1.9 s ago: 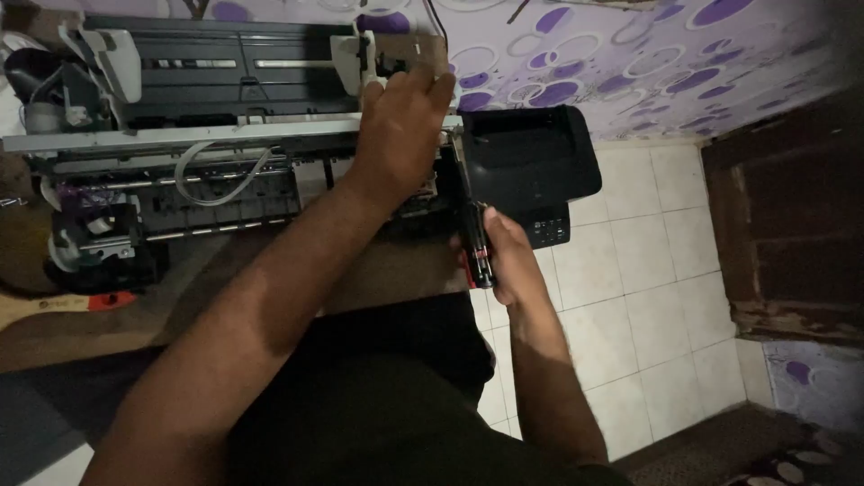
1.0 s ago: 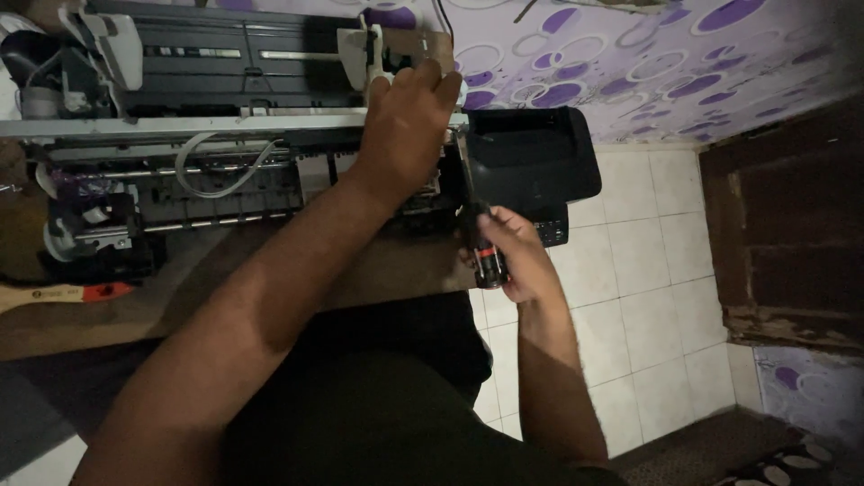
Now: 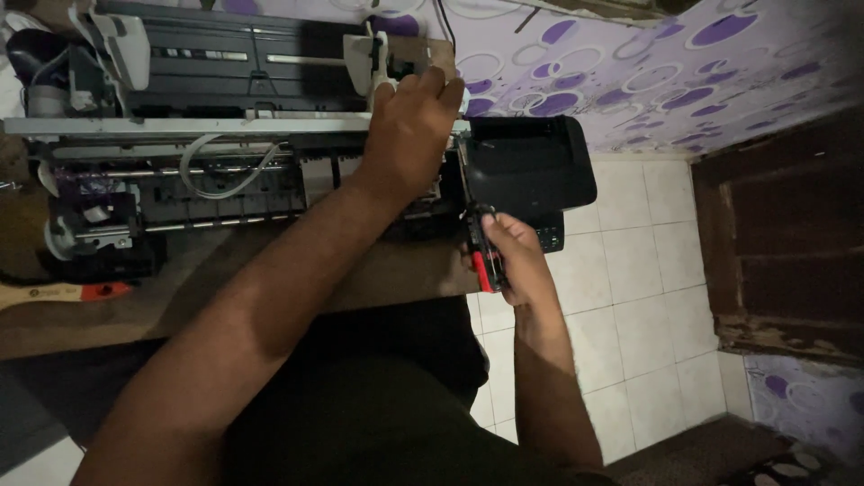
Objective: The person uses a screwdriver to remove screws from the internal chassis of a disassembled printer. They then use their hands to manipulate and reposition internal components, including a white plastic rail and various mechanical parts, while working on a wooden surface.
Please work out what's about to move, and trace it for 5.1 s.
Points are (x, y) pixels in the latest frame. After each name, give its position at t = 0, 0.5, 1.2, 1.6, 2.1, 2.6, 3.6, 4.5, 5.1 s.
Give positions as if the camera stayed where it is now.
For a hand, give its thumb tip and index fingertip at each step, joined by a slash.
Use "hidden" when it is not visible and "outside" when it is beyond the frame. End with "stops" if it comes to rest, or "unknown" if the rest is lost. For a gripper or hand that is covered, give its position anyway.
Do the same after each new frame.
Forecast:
right hand: (485, 217)/(479, 231) (484, 218)/(471, 228) (503, 206)/(485, 218) (498, 209)/(478, 227) (491, 215)/(456, 236) (488, 220)/(458, 233) (498, 214)/(463, 234) (480, 225)/(473, 226) (500, 209)/(460, 230)

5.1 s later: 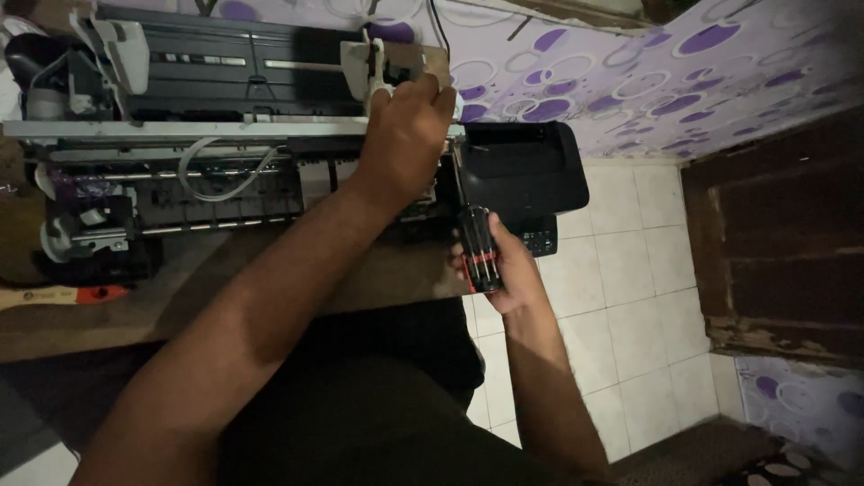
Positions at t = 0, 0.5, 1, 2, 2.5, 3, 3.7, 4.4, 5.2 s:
black and red screwdriver: (478, 248) (477, 247) (472, 249) (561, 271) (357, 292) (340, 259) (341, 263) (335, 255) (296, 262)
left hand: (423, 122)/(445, 109) (430, 117)/(447, 105) (425, 120)/(445, 106) (216, 218)/(143, 112) outside (63, 236)/(23, 197) (110, 181)/(57, 185) (59, 228)/(25, 199) (80, 262)/(60, 246)
right hand: (494, 213)/(455, 233) (492, 215)/(452, 232) (477, 224)/(463, 230) (569, 256)/(562, 253) (347, 318)/(356, 269) (320, 273)/(341, 236) (322, 268)/(330, 251) (341, 276)/(346, 261) (304, 280)/(295, 254)

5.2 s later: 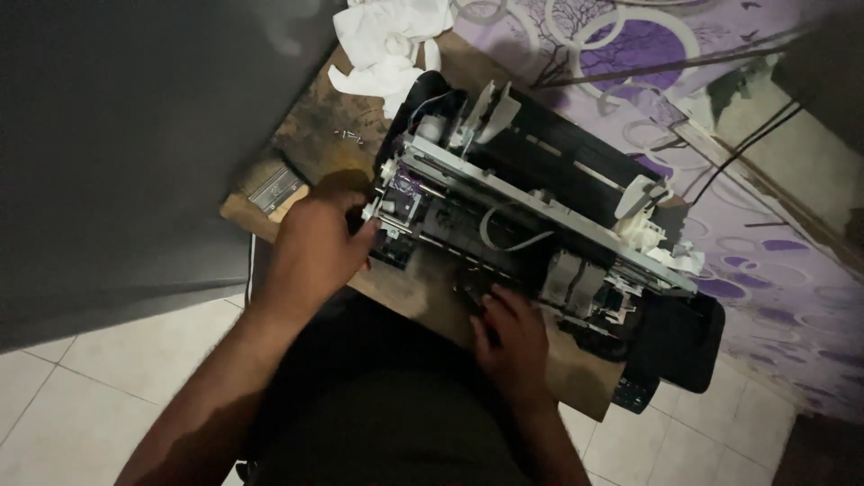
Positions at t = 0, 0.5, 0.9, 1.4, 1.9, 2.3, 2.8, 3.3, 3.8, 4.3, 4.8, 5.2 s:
left hand: (375, 223)/(368, 203) (426, 232)/(423, 219) (426, 229)/(422, 223) (430, 232)/(424, 220) (427, 227)/(426, 230) (431, 217)/(431, 212) (422, 205)/(420, 195) (394, 202)/(393, 172) (397, 175)/(394, 153) (399, 170)/(399, 159) (402, 168)/(402, 154) (406, 178)/(408, 166)
right hand: (476, 319)/(485, 297) (484, 329)/(487, 315) (487, 327)/(489, 315) (489, 329)/(492, 315) (488, 332)/(491, 314) (492, 329)/(496, 317) (426, 211)/(420, 186) (437, 189)/(436, 192) (423, 166)/(433, 172) (428, 169)/(435, 171) (428, 172)/(438, 174) (432, 178)/(446, 183)

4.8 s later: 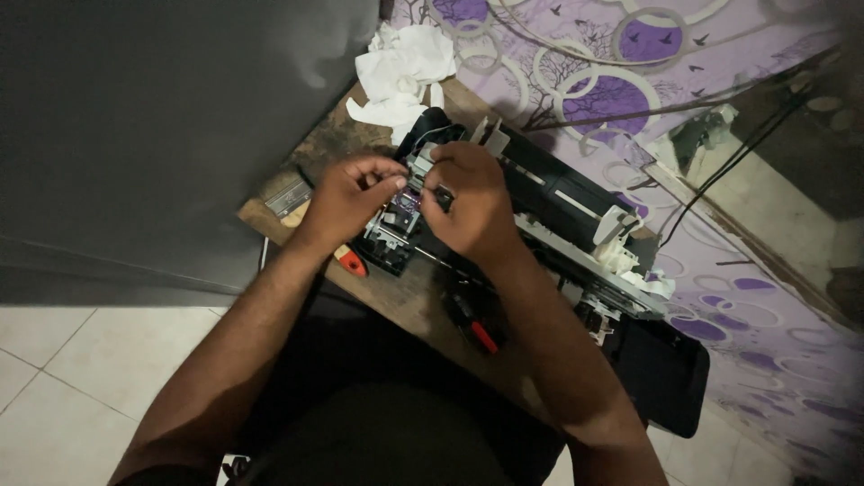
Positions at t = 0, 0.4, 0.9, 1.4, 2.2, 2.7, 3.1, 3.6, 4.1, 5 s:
left hand: (401, 184)/(402, 172) (403, 190)/(406, 180) (402, 195)/(407, 188) (403, 197)/(406, 191) (350, 186)/(358, 185) (355, 194)/(362, 191) stops
right hand: (423, 186)/(431, 187) (426, 191)/(438, 194) (409, 183)/(407, 179) (404, 190)/(402, 186) (421, 172)/(405, 166) (411, 173)/(409, 167) (415, 175)/(410, 168) (417, 173)/(409, 167) (415, 175)/(410, 170) (636, 316)/(635, 318)

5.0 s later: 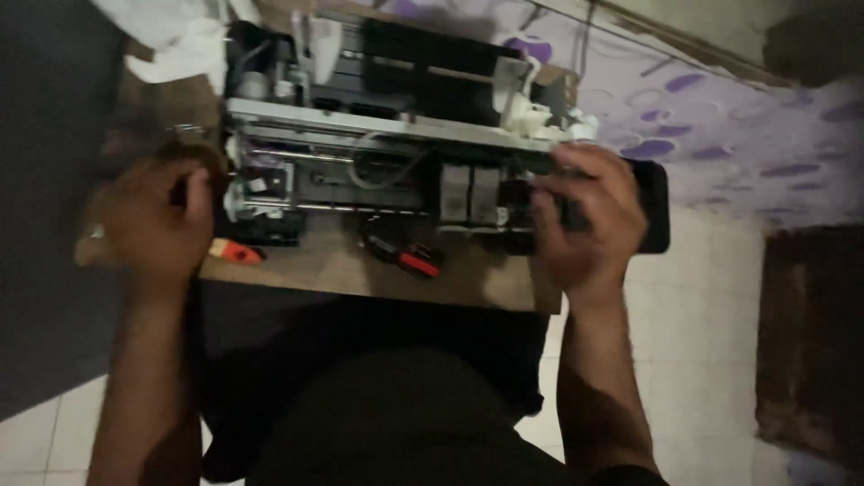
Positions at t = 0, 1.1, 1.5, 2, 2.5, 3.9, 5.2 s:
left hand: (196, 172)/(199, 167) (196, 175)/(205, 169) (197, 173)/(201, 171) (184, 164)/(188, 148) (197, 173)/(198, 157) (192, 181)/(196, 170) (170, 171)/(181, 161)
right hand: (543, 181)/(542, 183) (522, 179)/(526, 172) (538, 181)/(535, 176) (565, 191)/(564, 189) (579, 191)/(578, 194) (585, 176)/(584, 184) (600, 190)/(602, 192)

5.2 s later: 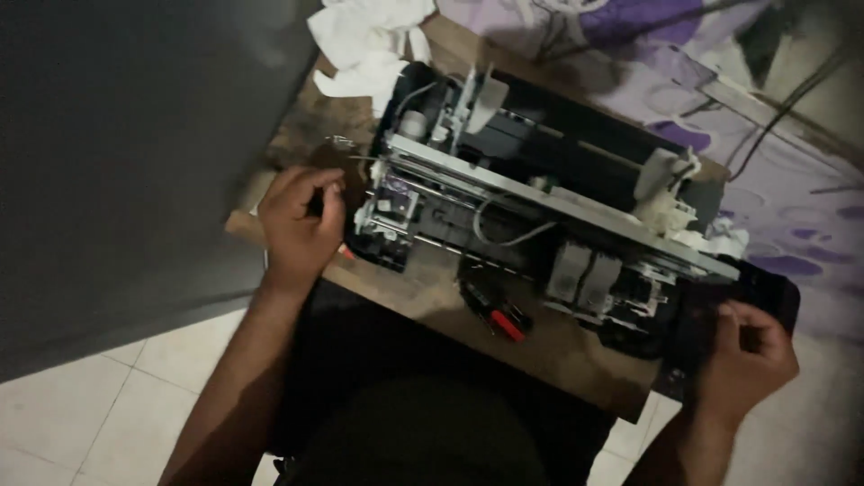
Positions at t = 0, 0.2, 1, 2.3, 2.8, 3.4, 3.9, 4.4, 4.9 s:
left hand: (330, 181)/(341, 174) (323, 177)/(330, 163) (286, 174)/(285, 149) (306, 169)/(301, 154) (315, 171)/(312, 163) (302, 190)/(300, 193) (348, 209)/(350, 199) (350, 200)/(355, 184) (360, 178)/(366, 167)
right hand: (728, 307)/(730, 310) (723, 310)/(725, 306) (727, 314)/(731, 308) (741, 320)/(752, 316) (637, 284)/(641, 289) (367, 210)/(360, 175) (357, 208)/(346, 178) (386, 193)/(387, 192) (679, 285)/(682, 275)

